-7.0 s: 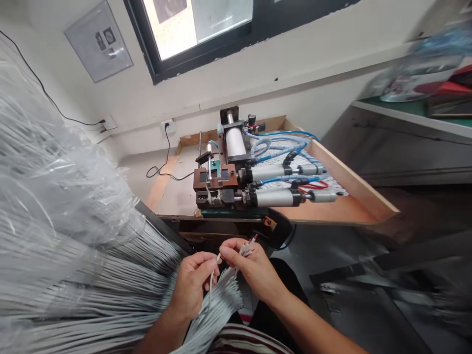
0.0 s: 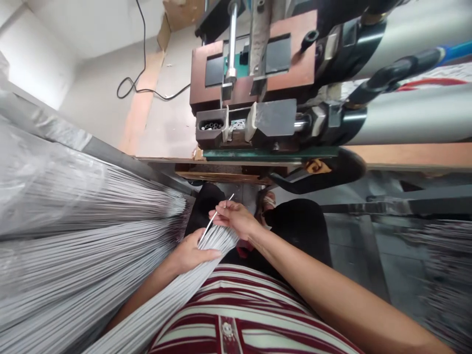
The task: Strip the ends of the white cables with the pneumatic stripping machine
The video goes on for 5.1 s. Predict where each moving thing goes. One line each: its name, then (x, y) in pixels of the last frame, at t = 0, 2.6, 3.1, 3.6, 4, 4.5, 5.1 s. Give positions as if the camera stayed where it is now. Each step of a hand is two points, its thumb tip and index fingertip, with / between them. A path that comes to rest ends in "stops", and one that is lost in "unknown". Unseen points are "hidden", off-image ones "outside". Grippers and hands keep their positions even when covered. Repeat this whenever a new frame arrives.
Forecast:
bundle of white cables: (188, 280) (208, 249) (222, 257) (185, 290) (169, 325) (205, 269) (156, 228)
left hand: (217, 254)/(216, 236) (191, 239)/(192, 255) unknown
right hand: (214, 208)/(218, 208) (250, 217)/(246, 215) (256, 260)/(262, 275) (243, 266)/(249, 285) (230, 273)/(178, 307) (199, 215)/(201, 229) (155, 260)/(148, 256)

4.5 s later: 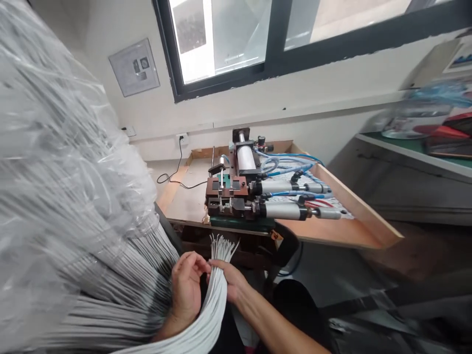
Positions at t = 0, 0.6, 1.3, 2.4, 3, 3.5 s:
bundle of white cables: (212, 305) (195, 242) (202, 249) (194, 226) (193, 224) (197, 222)
left hand: (192, 255)/(196, 261) (195, 224)/(198, 217) (207, 240)/(208, 237) (205, 235)/(204, 229) (205, 232)/(202, 227) (212, 233)/(206, 226)
right hand: (210, 258)/(212, 265) (190, 262)/(187, 258) (195, 268)/(191, 263) (222, 231)/(219, 235) (225, 231)/(226, 245) (226, 260)/(231, 267)

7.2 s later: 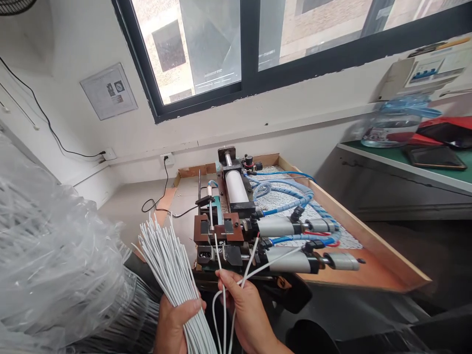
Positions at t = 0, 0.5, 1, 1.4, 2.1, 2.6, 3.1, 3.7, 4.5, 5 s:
bundle of white cables: (179, 287) (183, 280) (184, 279) (180, 271) (188, 278) (184, 273) (185, 277) (183, 275) (185, 321) outside
small bunch of white cables: (240, 285) (234, 275) (239, 284) (236, 275) (233, 280) (238, 277) (237, 281) (237, 282) outside outside
left hand: (197, 301)/(194, 292) (202, 293)/(198, 282) (201, 294)/(198, 282) (198, 283)/(194, 274) (209, 290)/(207, 279) (205, 287)/(200, 280) (204, 293)/(201, 282) (200, 288)/(198, 279) (203, 336)/(204, 329) outside
right hand: (221, 269)/(217, 276) (217, 263)/(212, 269) (217, 272)/(216, 278) (216, 263)/(216, 267) (208, 280)/(207, 287) (216, 265)/(218, 282) (216, 275)/(216, 284) (218, 276)/(215, 284) outside outside

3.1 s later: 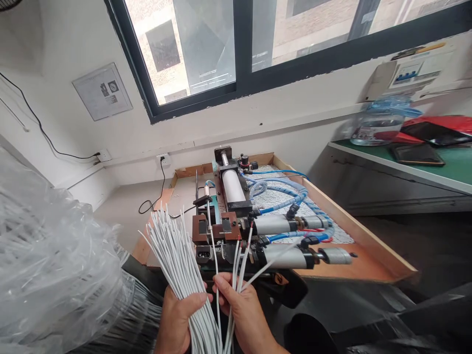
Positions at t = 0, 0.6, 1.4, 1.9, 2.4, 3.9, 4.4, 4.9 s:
bundle of white cables: (184, 278) (182, 277) (185, 323) outside outside (182, 246) (187, 238) (188, 244)
small bunch of white cables: (237, 280) (237, 281) outside outside outside hidden hidden hidden
red-handled snips: (313, 234) (313, 234) (313, 234) (313, 234) (313, 234) (267, 256) (238, 253) (310, 219)
left hand: (204, 293)/(201, 283) (200, 289)/(198, 280) (204, 337)/(205, 330) outside outside/(214, 346) (199, 254)/(194, 243) (204, 250)/(201, 237) (201, 250)/(198, 241)
right hand: (216, 275)/(216, 284) (217, 276)/(214, 284) outside outside outside (242, 255)/(237, 239) (222, 256)/(232, 255) (286, 217)/(295, 216)

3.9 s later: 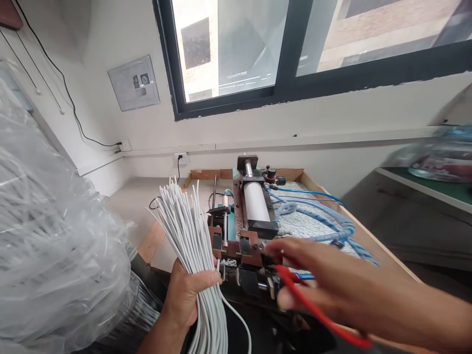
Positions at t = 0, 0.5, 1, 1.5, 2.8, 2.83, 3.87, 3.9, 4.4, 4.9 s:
bundle of white cables: (199, 261) (205, 252) (205, 259) (202, 298) (190, 284) (190, 284) (195, 294) (195, 294) (193, 286) (195, 289)
small bunch of white cables: hidden hidden hidden hidden (236, 307) (236, 308) (248, 321) (249, 321) (252, 310) (243, 313)
red-handled snips: (306, 300) (266, 283) (368, 263) hidden (387, 298) stops
left hand: (218, 275)/(212, 260) (223, 270)/(221, 254) (220, 270)/(216, 257) (223, 306)/(217, 289) (208, 290)/(204, 279) (209, 290)/(204, 279) (214, 304)/(211, 292) (213, 304)/(211, 290) (210, 292)/(207, 283) (218, 302)/(214, 294)
right hand: (277, 294)/(269, 270) (248, 287)/(259, 286) (331, 253)/(342, 254) (385, 320)/(369, 313) (233, 286)/(227, 290) (233, 286)/(227, 290) (232, 308)/(227, 320) (234, 307)/(228, 318) (236, 290)/(235, 309) (224, 304)/(222, 316)

